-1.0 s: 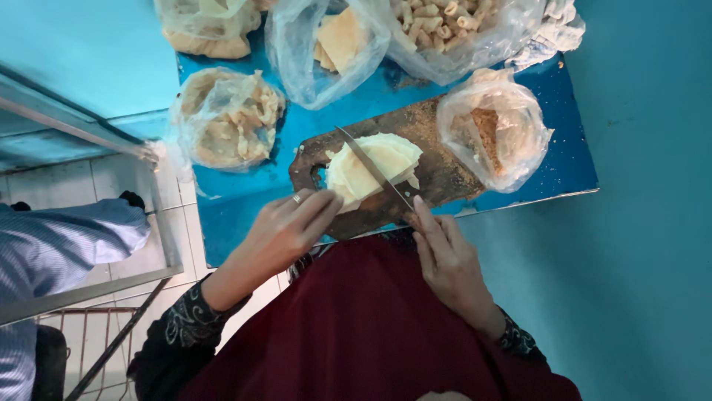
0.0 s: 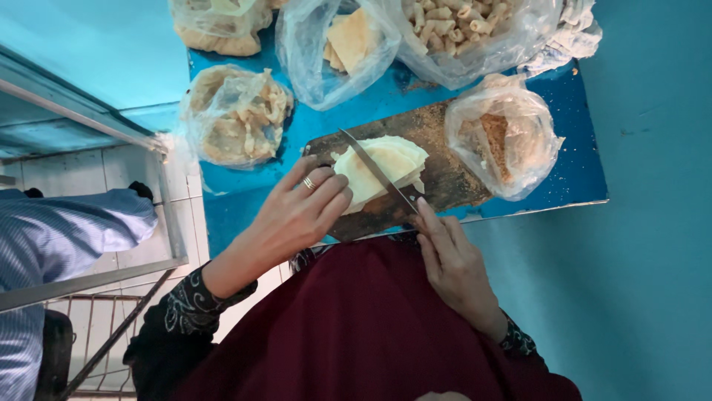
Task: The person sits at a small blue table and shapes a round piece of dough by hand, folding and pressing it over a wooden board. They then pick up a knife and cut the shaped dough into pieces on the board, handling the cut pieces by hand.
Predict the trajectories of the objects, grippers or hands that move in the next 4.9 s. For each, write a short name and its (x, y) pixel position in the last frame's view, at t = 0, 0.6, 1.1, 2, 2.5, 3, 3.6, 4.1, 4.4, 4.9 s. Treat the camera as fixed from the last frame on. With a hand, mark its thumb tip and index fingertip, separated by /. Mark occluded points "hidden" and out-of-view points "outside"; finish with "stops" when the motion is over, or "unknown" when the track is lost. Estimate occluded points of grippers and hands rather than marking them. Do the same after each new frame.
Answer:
kitchen knife: (385, 180) (389, 179) (394, 178) (386, 182) (389, 192) (388, 195) (388, 195) (384, 195) (384, 191) (378, 182)
left hand: (334, 208)/(343, 190) (347, 194)/(353, 186) (351, 203)/(362, 179) (338, 206)/(348, 191) (351, 185)/(377, 151) (350, 154)/(353, 154) (346, 158)/(348, 168) (348, 160)/(350, 164) (356, 161)/(359, 167) (351, 157)/(353, 167)
right hand: (420, 236)/(421, 199) (426, 233)/(426, 196) (430, 239)/(435, 201) (418, 243)/(423, 206) (413, 245)/(416, 208) (411, 240)/(413, 206) (410, 246)/(417, 211) (405, 244)/(410, 209) (396, 227)/(399, 195) (386, 214)/(385, 181)

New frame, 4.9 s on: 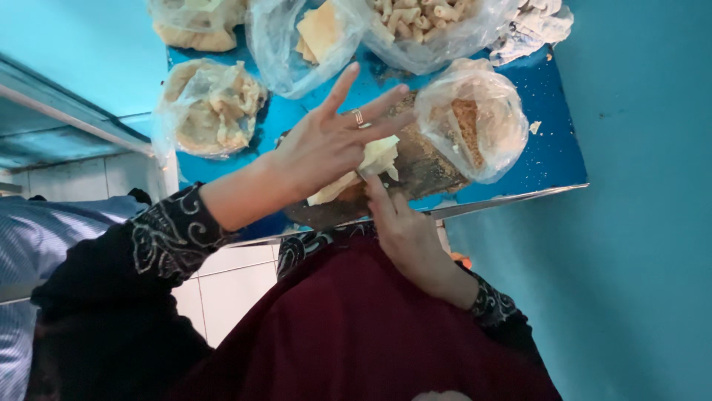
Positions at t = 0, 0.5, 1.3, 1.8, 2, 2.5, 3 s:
kitchen knife: (362, 176) (370, 179) (429, 218) (581, 153) (541, 119) (546, 131) hidden
folded pale dough piece: (352, 173) (358, 171) (363, 160) (355, 156) (356, 156) (352, 168) (350, 168)
left hand: (334, 151)/(336, 161) (345, 157)/(349, 158) (354, 135)/(355, 136) (335, 162)/(322, 130) (343, 183)/(322, 146) (353, 181)/(337, 145) (347, 186)/(342, 134)
right hand: (371, 208)/(367, 174) (380, 213)/(378, 177) (467, 266)/(463, 235) (587, 194)/(610, 181) (543, 168)/(564, 144) (538, 157)/(562, 124) (429, 168)/(424, 139)

